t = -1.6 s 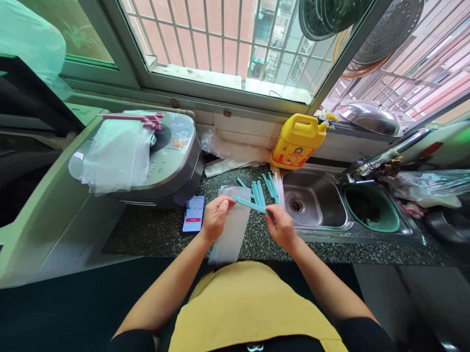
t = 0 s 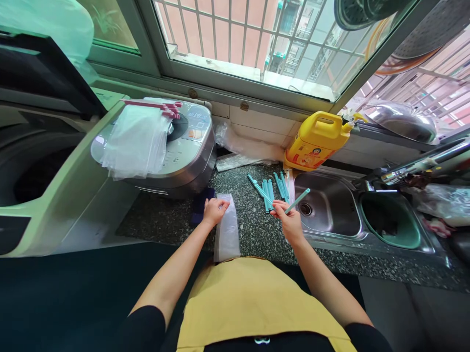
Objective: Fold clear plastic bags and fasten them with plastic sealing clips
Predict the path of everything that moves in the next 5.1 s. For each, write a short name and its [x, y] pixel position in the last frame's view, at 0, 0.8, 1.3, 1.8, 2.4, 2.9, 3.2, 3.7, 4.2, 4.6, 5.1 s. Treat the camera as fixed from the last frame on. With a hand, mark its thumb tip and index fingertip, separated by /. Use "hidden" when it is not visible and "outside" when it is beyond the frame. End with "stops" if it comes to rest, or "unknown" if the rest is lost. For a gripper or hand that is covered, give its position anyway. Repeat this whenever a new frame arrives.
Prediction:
folded clear plastic bag: [227, 230] [246, 229] [246, 227] [249, 225] [248, 228] [248, 229] stops
teal sealing clip: [280, 207] [265, 201] [272, 216] [268, 227] [260, 212] [259, 209] [259, 208] [259, 208] [259, 210] stops
left hand: [231, 202]/[229, 208] [245, 212]/[243, 203] [247, 207]/[247, 208] [252, 205]/[250, 207] [252, 200]/[246, 202] [250, 205]/[242, 205] [250, 207]/[243, 207] [251, 210]/[246, 211] [247, 213]/[246, 205] [257, 218]/[255, 214] [249, 210]/[247, 212]
right hand: [276, 205]/[273, 207] [262, 208]/[259, 212] [268, 217]/[269, 218] [263, 226]/[268, 220] [268, 220]/[273, 221] [271, 217]/[273, 211] [271, 215]/[270, 205] [270, 213]/[270, 211] [272, 216]/[273, 215] [268, 217]/[270, 215] [269, 216]/[269, 216]

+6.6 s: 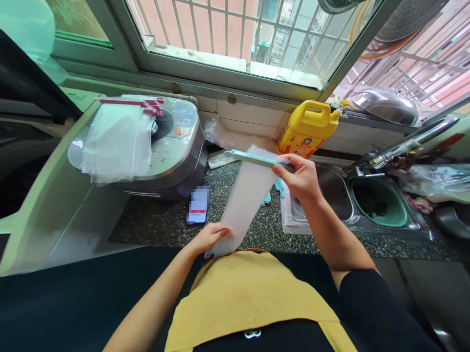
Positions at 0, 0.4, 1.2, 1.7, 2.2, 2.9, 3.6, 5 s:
folded clear plastic bag: [242, 203] [235, 207] [213, 206] [195, 210] [175, 204] [115, 174] [150, 174] [156, 160]
teal sealing clip: [257, 158] [241, 166] [211, 158] [195, 169] [146, 149] [128, 52] [171, 90] [182, 109]
left hand: [232, 230]/[235, 236] [208, 236]/[214, 222] [213, 153]/[208, 156] [195, 166]/[193, 169] [177, 193]/[181, 193] [83, 153]/[85, 164] [125, 138]/[130, 132] unknown
right hand: [271, 167]/[272, 168] [259, 171]/[261, 171] [218, 234]/[219, 241] [237, 197]/[239, 176] [196, 158]/[179, 148] [164, 72]/[159, 69] [189, 96]/[188, 99] [231, 127]/[227, 123]

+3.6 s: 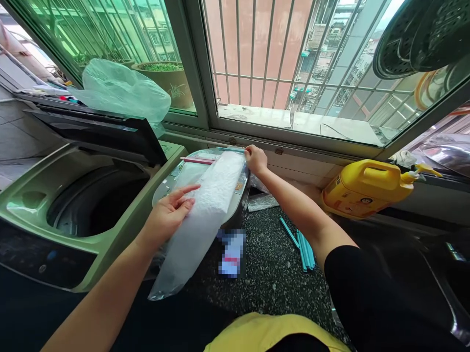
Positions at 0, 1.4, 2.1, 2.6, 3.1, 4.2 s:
folded clear plastic bag: [201, 217] [208, 203] stops
teal sealing clip: [232, 149] [238, 163] stops
clear plastic bag: [314, 230] [314, 230] [314, 230] [319, 170] [314, 167] outside
right hand: [245, 152]/[243, 153] [277, 179]/[274, 174] [315, 202]/[311, 199] [309, 194]/[304, 193] [310, 196]/[307, 197] outside/[446, 270]

